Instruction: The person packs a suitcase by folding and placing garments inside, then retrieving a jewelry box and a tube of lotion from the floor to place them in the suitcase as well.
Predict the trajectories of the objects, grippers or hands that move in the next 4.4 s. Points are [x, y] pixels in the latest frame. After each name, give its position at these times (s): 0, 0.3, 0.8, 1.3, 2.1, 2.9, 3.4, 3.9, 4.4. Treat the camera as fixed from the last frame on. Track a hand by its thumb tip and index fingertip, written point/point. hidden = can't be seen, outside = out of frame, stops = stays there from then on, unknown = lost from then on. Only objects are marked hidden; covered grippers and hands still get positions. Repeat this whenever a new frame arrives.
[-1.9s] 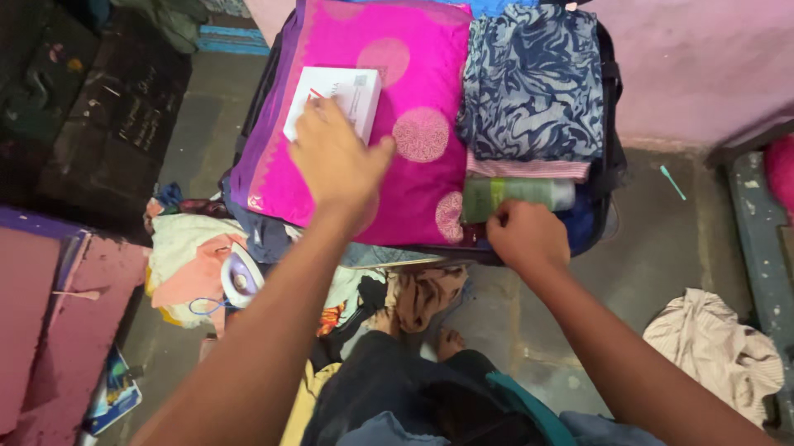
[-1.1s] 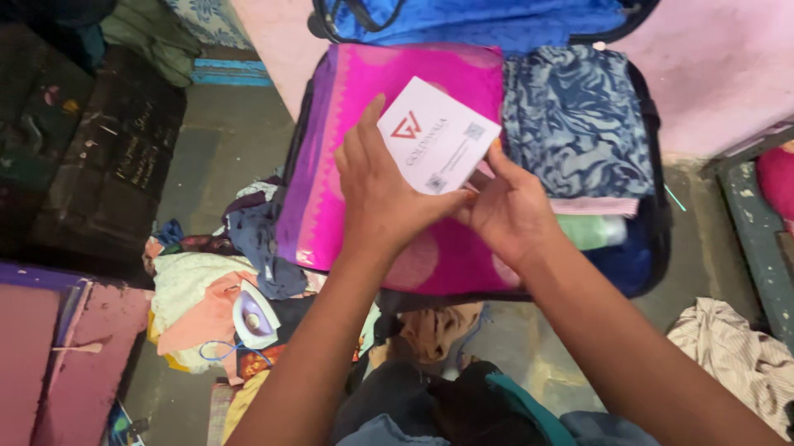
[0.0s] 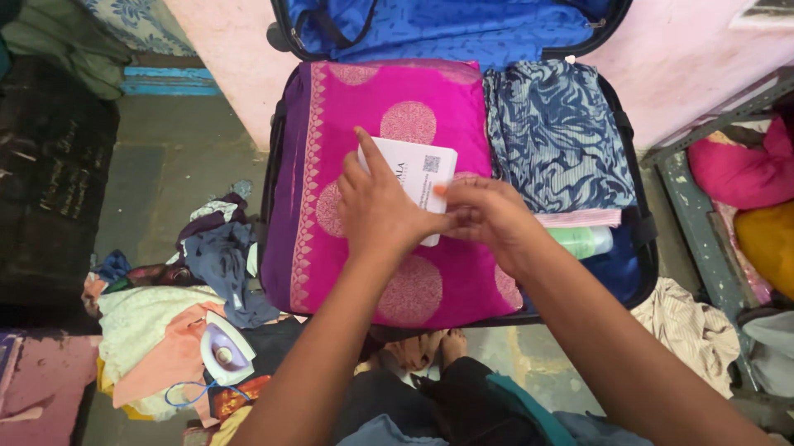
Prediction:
white jewelry box lid with logo: [409, 183] [435, 178] [435, 175] [432, 175] [412, 174] [384, 144] [365, 186] [371, 210] [371, 210]
white jewelry box base: hidden hidden [465, 192] [471, 190] [458, 188] [460, 169] [455, 166] [444, 187] [427, 186]
printed white card: hidden hidden hidden hidden hidden [450, 170] [445, 166] [439, 187] [333, 165]
left hand: [462, 219]/[352, 130] [472, 203]/[365, 130] [457, 197]/[376, 144] [462, 197]/[365, 126] [458, 180]/[335, 118] [388, 133]/[371, 125] [370, 173]/[342, 146] [436, 204]/[424, 159] [331, 166]/[324, 175]
right hand: [451, 193]/[444, 191] [484, 157]/[438, 163] [484, 165]/[460, 130] [478, 163]/[478, 135] [464, 174]/[457, 139] [480, 173]/[484, 146] [478, 173]/[480, 148] [457, 196]/[477, 157] [438, 212]/[422, 145]

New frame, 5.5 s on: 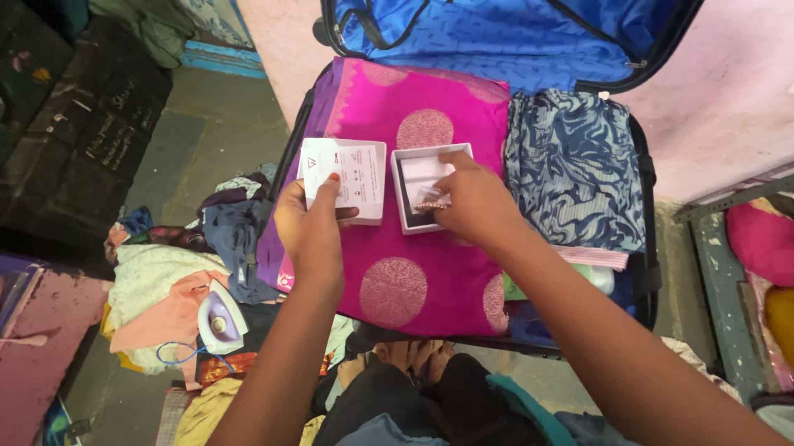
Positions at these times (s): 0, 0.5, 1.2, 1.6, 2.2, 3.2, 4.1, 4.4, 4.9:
white jewelry box lid with logo: [367, 208] [367, 208] [367, 208] [342, 178] [348, 180] [319, 183] stops
printed white card: [340, 172] [335, 173] [455, 180] [441, 190] [441, 190] [441, 190] [441, 190] hidden hidden
clear pouch with gold jewelry: [433, 196] [489, 151] [579, 159] [578, 152] [548, 152] [498, 168] [477, 151] [472, 162] [487, 155]
plain white padding sheet: [422, 173] [441, 162] [543, 155] [540, 151] [521, 126] [411, 164] [406, 181] [445, 203] [478, 213]
left hand: [333, 177]/[333, 179] [331, 174]/[331, 176] [438, 182]/[425, 160] [381, 181]/[347, 155] [364, 167]/[329, 135] [402, 139]/[393, 139] [380, 161]/[418, 131] [415, 154]/[434, 156] [467, 146]/[471, 153]
right hand: [444, 212]/[434, 196] [469, 166]/[474, 152] [546, 159]/[544, 158] [544, 157]/[540, 156] [531, 135]/[522, 135] [497, 152]/[488, 150] [481, 141]/[472, 127] [486, 155]/[465, 135] [538, 122]/[516, 117]

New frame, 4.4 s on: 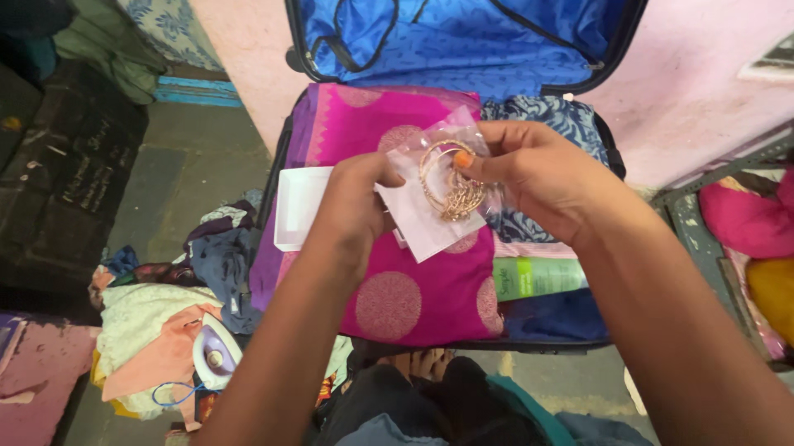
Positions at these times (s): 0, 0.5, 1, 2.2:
clear pouch with gold jewelry: [449, 176] [462, 168] [477, 154] [465, 160]
plain white padding sheet: [428, 217] [460, 224] [497, 233] [472, 229]
left hand: [395, 173]/[413, 173] [442, 162]/[447, 168] [469, 167]/[473, 167] [457, 162]/[465, 174]
right hand: [462, 168]/[440, 151] [505, 134]/[485, 131] [530, 113]/[517, 107] [500, 176]/[497, 128]

